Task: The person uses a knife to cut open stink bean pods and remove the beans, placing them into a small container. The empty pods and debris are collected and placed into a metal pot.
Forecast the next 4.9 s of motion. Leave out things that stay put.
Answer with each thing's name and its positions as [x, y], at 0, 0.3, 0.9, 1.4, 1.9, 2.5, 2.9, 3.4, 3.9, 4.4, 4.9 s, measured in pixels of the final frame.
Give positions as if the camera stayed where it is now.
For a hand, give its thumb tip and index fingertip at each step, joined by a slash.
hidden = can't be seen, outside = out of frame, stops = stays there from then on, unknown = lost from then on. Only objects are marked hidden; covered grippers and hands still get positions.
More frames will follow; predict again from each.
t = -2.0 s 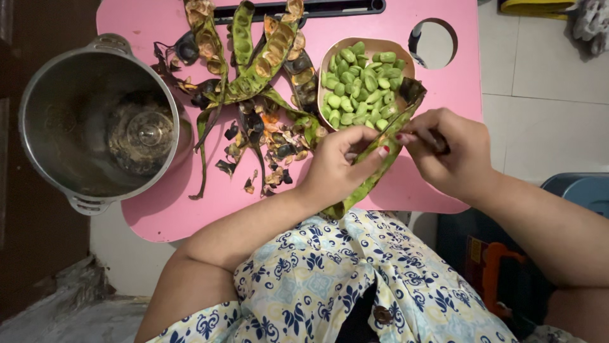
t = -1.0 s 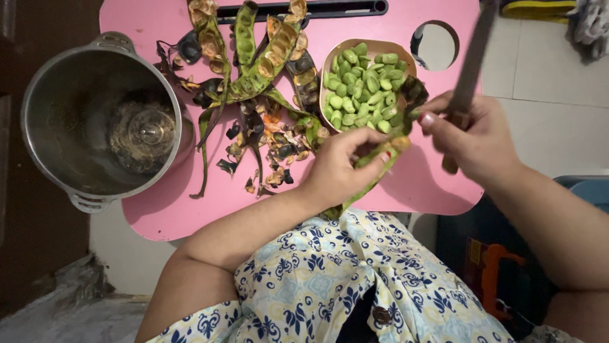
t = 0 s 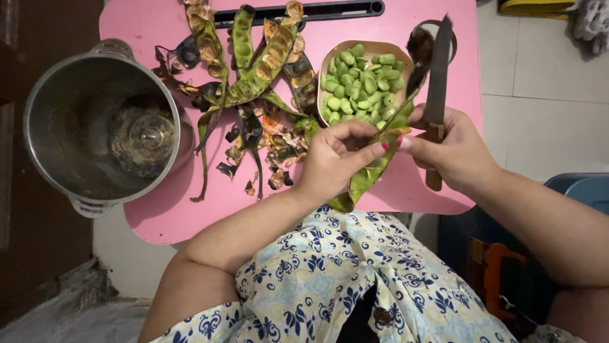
left hand: [377, 148]/[378, 137] [379, 148]/[382, 136] [382, 154]/[383, 145] [384, 156]/[381, 140] [385, 158]/[383, 132] [388, 162]/[383, 150] [375, 158]/[376, 155] [383, 160]/[388, 153] [384, 176]/[392, 167] [389, 160]/[364, 164] [388, 161]/[375, 155]
right hand: [400, 141]/[402, 129] [407, 133]/[414, 136] [405, 137]/[406, 135] [397, 146]/[406, 138] [397, 139]/[400, 135] [398, 138]/[402, 136] [406, 143]/[405, 130] [404, 147]/[405, 132] [400, 146]/[405, 140] [397, 145]/[400, 130] [397, 147]/[407, 109]

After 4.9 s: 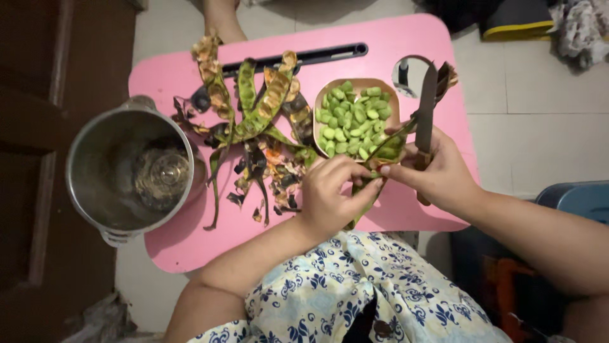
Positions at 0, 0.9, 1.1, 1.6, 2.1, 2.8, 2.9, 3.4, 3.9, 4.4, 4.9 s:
wooden-handled kitchen knife: [424, 131] [418, 128] [418, 132] [425, 133] [415, 136] [408, 135] [413, 126] [383, 168] [375, 164] stops
long green stink bean pod with dark tip: [380, 164] [380, 163] [379, 163] [381, 163] [375, 164] [366, 164] [363, 163] [358, 164] stops
left hand: [378, 183]/[365, 178] [384, 189]/[370, 188] [385, 190]/[371, 188] [374, 188]/[362, 190] [343, 145]/[340, 140] [365, 169]/[381, 162] [361, 167]/[375, 157] [347, 157]/[365, 151] [354, 160]/[363, 156] [352, 163]/[363, 155] [354, 166]/[357, 153]
right hand: [386, 169]/[392, 134] [381, 171]/[384, 139] [384, 169]/[391, 144] [391, 162]/[396, 132] [389, 165]/[389, 127] [389, 173]/[388, 138] [394, 165]/[392, 143] [392, 188]/[366, 159] [387, 177]/[371, 136] [391, 174]/[368, 136] [390, 177]/[365, 140]

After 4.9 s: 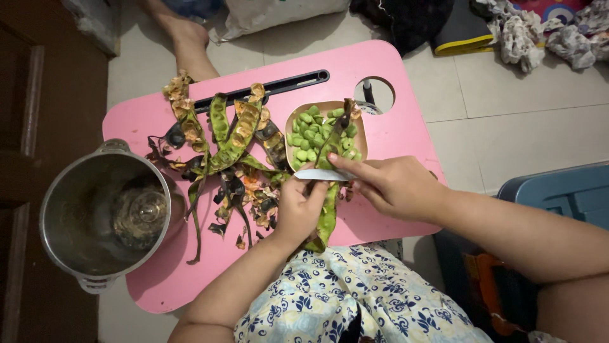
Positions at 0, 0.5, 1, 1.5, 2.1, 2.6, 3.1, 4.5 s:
wooden-handled kitchen knife: [343, 176] [339, 177] [338, 175] [342, 173] [338, 174] [352, 171] [362, 177] [366, 160]
long green stink bean pod with dark tip: [329, 183] [330, 183] [333, 182] [333, 184] [339, 188] [339, 190] stops
left hand: [326, 181]/[328, 169] [329, 181]/[336, 177] [336, 184]/[342, 181] [331, 183]/[338, 181] [340, 189]/[345, 182] [338, 188]/[340, 185] [347, 193]/[346, 193] [341, 190]/[342, 188]
right hand: [359, 189]/[331, 156] [355, 189]/[332, 157] [353, 185]/[340, 160] [359, 183]/[340, 159] [354, 181]/[347, 168] [356, 184]/[346, 172] [359, 194]/[356, 182] [357, 187]/[349, 163]

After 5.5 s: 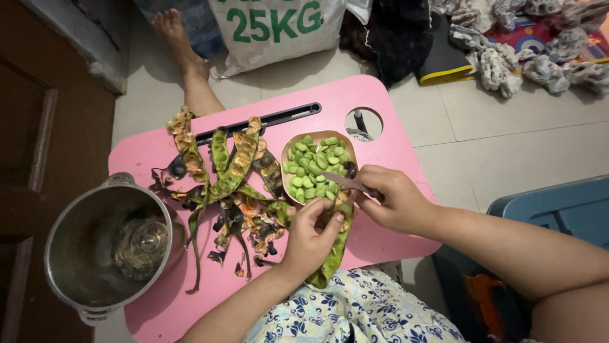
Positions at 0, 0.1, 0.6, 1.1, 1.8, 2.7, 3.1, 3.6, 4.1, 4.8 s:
wooden-handled kitchen knife: [354, 185] [354, 184] [372, 152] [382, 143] [369, 175] [353, 168] [356, 166] [367, 166] [361, 194] [359, 203]
long green stink bean pod with dark tip: [343, 217] [344, 217] [346, 216] [355, 226] [351, 228] [348, 226] [350, 222] [346, 221] [325, 206] [340, 212]
pale green stink bean: hidden hidden hidden hidden [356, 217] hidden hidden hidden [324, 196] hidden
left hand: [341, 216]/[340, 213] [342, 216]/[340, 213] [344, 216]/[344, 214] [354, 227]/[354, 221] [347, 219]/[349, 212] [339, 223]/[352, 211] [344, 224]/[351, 217] [351, 220]/[348, 213] [324, 204]/[315, 185] [332, 212]/[336, 197]
right hand: [359, 200]/[351, 193] [361, 200]/[353, 193] [367, 181]/[360, 177] [364, 176]/[356, 164] [360, 209]/[353, 199] [353, 210]/[345, 189] [354, 207]/[345, 188] [358, 202]/[351, 180] [366, 211]/[349, 180] [356, 211]/[356, 199]

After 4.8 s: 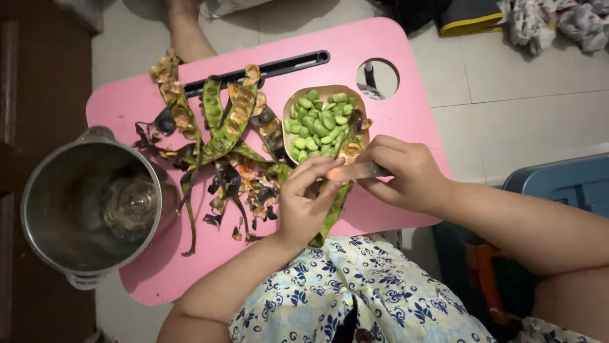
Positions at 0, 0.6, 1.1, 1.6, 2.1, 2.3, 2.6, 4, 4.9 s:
wooden-handled kitchen knife: [366, 171] [360, 145] [372, 136] [370, 167] [365, 175] [368, 175] [374, 161] [424, 100] [384, 114]
left hand: [336, 179]/[341, 163] [347, 182]/[346, 161] [351, 183]/[346, 157] [349, 180]/[344, 160] [349, 183]/[346, 166] [347, 184]/[345, 168] [346, 183]/[347, 170] [341, 178]/[343, 161] [338, 176]/[334, 175]
right hand: [362, 178]/[363, 166] [362, 171]/[364, 165] [361, 172]/[359, 173] [366, 183]/[358, 166] [362, 190]/[360, 179] [359, 192]/[357, 180] [360, 184]/[357, 173] [394, 121]/[392, 93] [365, 168]/[369, 103]

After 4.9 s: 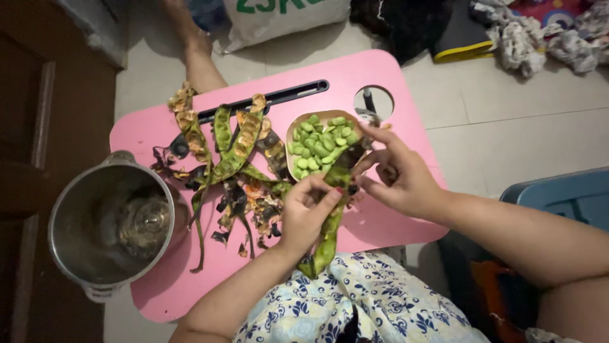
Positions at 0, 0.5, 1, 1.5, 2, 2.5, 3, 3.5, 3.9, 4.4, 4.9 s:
wooden-handled kitchen knife: [378, 133] [381, 134] [351, 168] [342, 174] [339, 181] [344, 184] [344, 184] [344, 185] [345, 185] [353, 180] [347, 178]
long green stink bean pod with dark tip: [337, 191] [346, 191] [327, 186] [331, 188] [331, 192] [334, 193] [336, 194] [345, 204] [343, 204] [342, 204] [340, 207]
left hand: [338, 191]/[333, 191] [342, 192]/[347, 181] [320, 175]/[329, 169] [323, 178]/[331, 174] [319, 185]/[318, 171] [328, 189]/[326, 179] [332, 192]/[331, 184] [340, 197]/[344, 190] [337, 195]/[340, 187] [343, 192]/[343, 188] [342, 192]/[339, 189]
right hand: [363, 183]/[363, 124] [362, 181]/[371, 112] [361, 182]/[342, 140] [356, 186]/[332, 154] [354, 191]/[330, 156] [358, 194]/[333, 163] [357, 193]/[337, 164] [359, 192]/[348, 172] [360, 192]/[344, 173] [364, 184]/[347, 178] [365, 181]/[348, 180]

